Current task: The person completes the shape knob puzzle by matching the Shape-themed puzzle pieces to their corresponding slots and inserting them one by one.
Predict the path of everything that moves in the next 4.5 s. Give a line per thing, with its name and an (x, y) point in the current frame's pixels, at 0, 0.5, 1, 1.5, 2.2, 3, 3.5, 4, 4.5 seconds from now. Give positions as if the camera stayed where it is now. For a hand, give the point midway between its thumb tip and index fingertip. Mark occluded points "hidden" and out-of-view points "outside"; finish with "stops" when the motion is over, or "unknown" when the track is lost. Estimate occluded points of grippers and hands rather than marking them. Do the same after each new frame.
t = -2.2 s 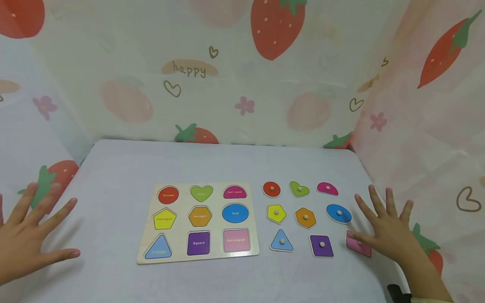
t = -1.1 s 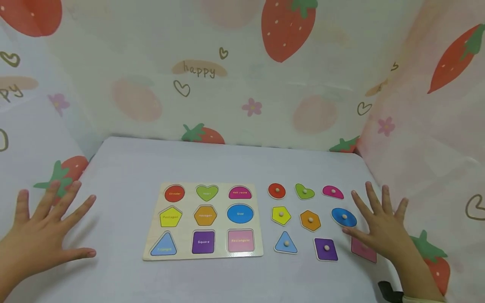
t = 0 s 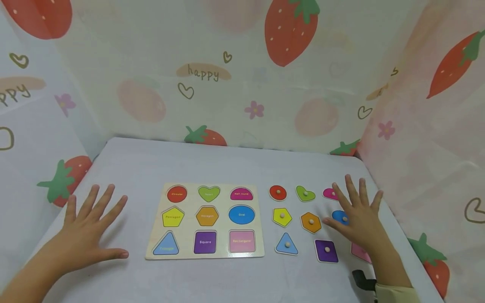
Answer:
right hand: (319, 199) (311, 195) (303, 191) (294, 183) (281, 179) (274, 186) (273, 189) (274, 191) (277, 186)

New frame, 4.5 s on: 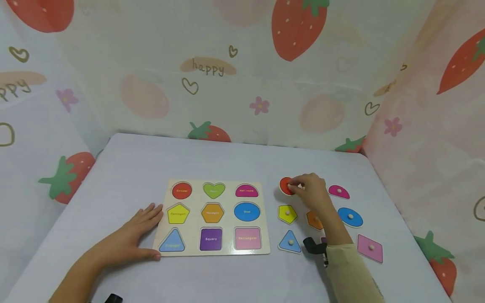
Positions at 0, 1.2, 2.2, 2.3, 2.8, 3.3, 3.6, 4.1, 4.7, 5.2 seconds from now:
red circle puzzle piece: (288, 186) (242, 181) (202, 185) (198, 185) (187, 184) (180, 187) stops
right hand: (282, 183) (239, 178) (202, 182) (199, 182) (189, 181) (183, 182) stops

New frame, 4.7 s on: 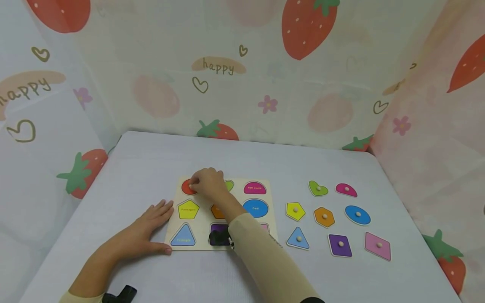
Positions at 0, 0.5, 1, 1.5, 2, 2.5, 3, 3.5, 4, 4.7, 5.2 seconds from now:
right hand: (191, 182) (191, 182) (192, 182) (193, 182) (202, 181) (216, 185) (236, 188) (257, 182) (292, 163) (312, 169) (309, 178)

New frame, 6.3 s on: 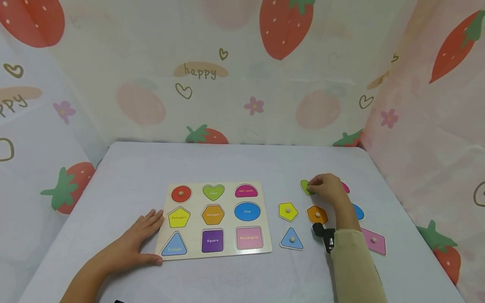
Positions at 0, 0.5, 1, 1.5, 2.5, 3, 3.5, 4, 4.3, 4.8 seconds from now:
green heart puzzle piece: (309, 187) (307, 184) (305, 177) (301, 174) (276, 174) (259, 177) (245, 178) (230, 182) (225, 184) (216, 186)
right hand: (301, 184) (299, 181) (298, 174) (295, 171) (272, 172) (256, 173) (241, 175) (229, 178) (223, 179) (217, 182)

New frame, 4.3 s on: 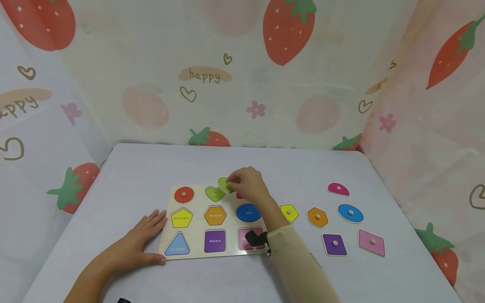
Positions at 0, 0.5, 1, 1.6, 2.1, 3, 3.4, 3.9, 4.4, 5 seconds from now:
green heart puzzle piece: (227, 185) (219, 187) (214, 190) (214, 193) stops
right hand: (226, 180) (219, 183) (214, 185) (212, 189) (213, 190) (217, 185) (224, 180) (240, 180) (256, 180) (293, 165)

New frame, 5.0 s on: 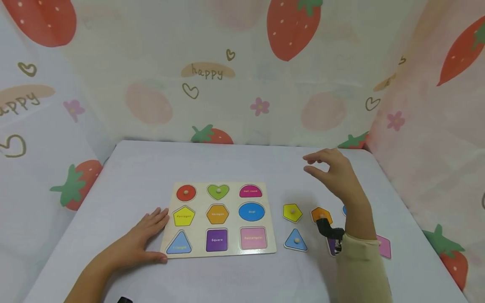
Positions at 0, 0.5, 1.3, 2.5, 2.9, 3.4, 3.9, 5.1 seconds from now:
magenta half-round puzzle piece: (344, 188) (344, 188) (344, 188) (343, 187) (345, 180) (343, 171) (331, 165) (295, 165)
right hand: (297, 164) (326, 160) (334, 176) (333, 183) (335, 177) (333, 169) (323, 163) (289, 164)

